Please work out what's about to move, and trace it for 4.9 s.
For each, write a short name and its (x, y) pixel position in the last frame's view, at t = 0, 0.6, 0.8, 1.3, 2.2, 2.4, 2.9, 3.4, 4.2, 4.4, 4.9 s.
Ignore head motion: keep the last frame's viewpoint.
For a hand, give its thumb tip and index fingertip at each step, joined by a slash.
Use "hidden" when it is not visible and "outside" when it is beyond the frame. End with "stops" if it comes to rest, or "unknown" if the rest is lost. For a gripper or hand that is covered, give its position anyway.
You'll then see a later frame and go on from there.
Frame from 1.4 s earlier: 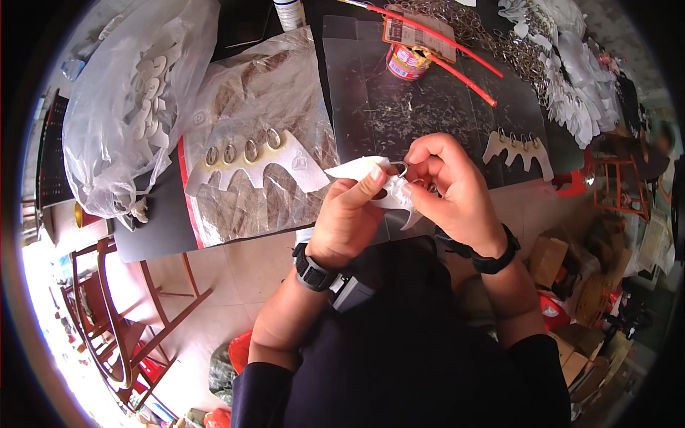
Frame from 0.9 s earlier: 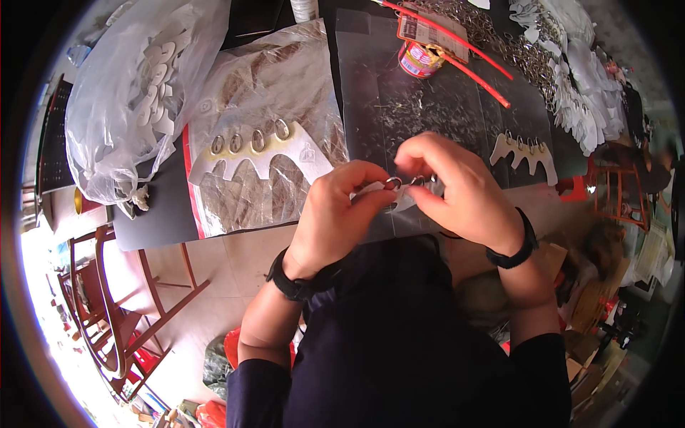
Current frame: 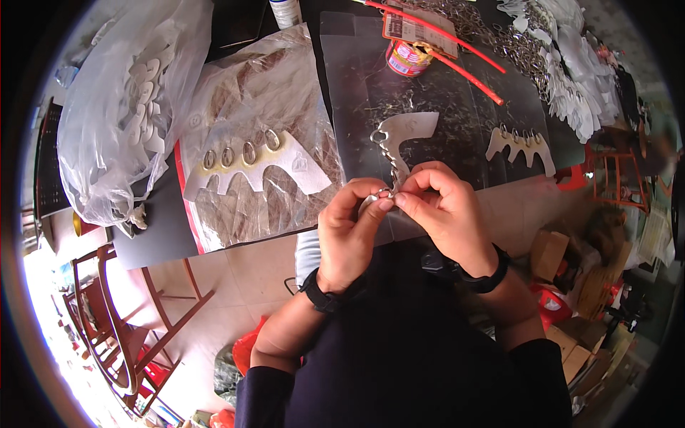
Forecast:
white scalloped shoe piece with metal rings: (396, 160) (397, 156) (394, 153) (390, 156) (402, 189) (404, 193) (396, 199) (395, 204) (387, 194) (399, 193) (375, 176)
left hand: (388, 202)/(386, 192) (387, 198)/(384, 191) (386, 199)/(384, 191) (385, 196)/(385, 185) (388, 203)/(385, 196) (377, 196)/(376, 193) (394, 207)/(374, 185) (386, 202)/(362, 173) (383, 211)/(379, 205) (411, 242)/(394, 216) (385, 191)/(392, 169)
right hand: (397, 199)/(403, 194) (398, 196)/(409, 183) (396, 193)/(404, 172) (398, 191)/(405, 171) (409, 190)/(407, 190) (410, 192)/(409, 192) (402, 189)/(402, 186) (394, 192)/(391, 189) (417, 193)/(416, 182) (421, 188)/(416, 185) (413, 180)/(411, 182)

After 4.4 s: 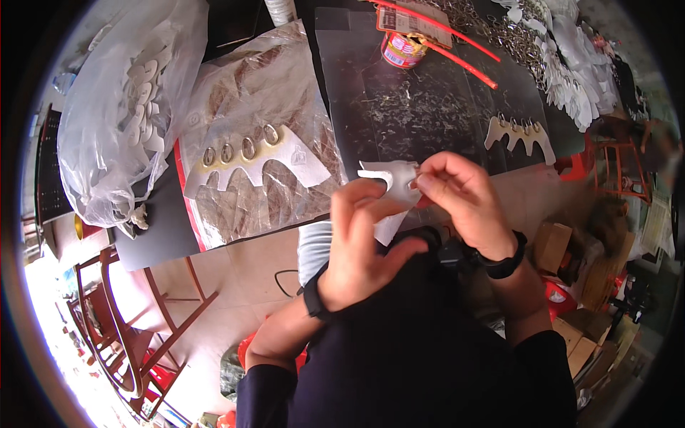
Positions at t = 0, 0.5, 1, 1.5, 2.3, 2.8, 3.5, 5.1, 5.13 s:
white scalloped shoe piece with metal rings: (397, 186) (372, 169) (366, 166) (364, 164) (365, 162) (363, 153) (366, 160) (387, 170) (384, 170)
left hand: (411, 235)/(393, 209) (382, 182)/(389, 162) (380, 175)/(385, 165) (381, 172)/(386, 162) (394, 185)/(384, 168) (387, 172)/(378, 154) (395, 185)/(380, 164) (383, 176)/(388, 165) (386, 175)/(386, 164)
right hand: (419, 180)/(414, 178) (410, 171)/(408, 173) (404, 162)/(404, 162) (402, 170)/(408, 165) (395, 173)/(408, 169) (389, 161)/(396, 170) (396, 170)/(410, 166) (412, 182)/(415, 179) (410, 184)/(415, 180)

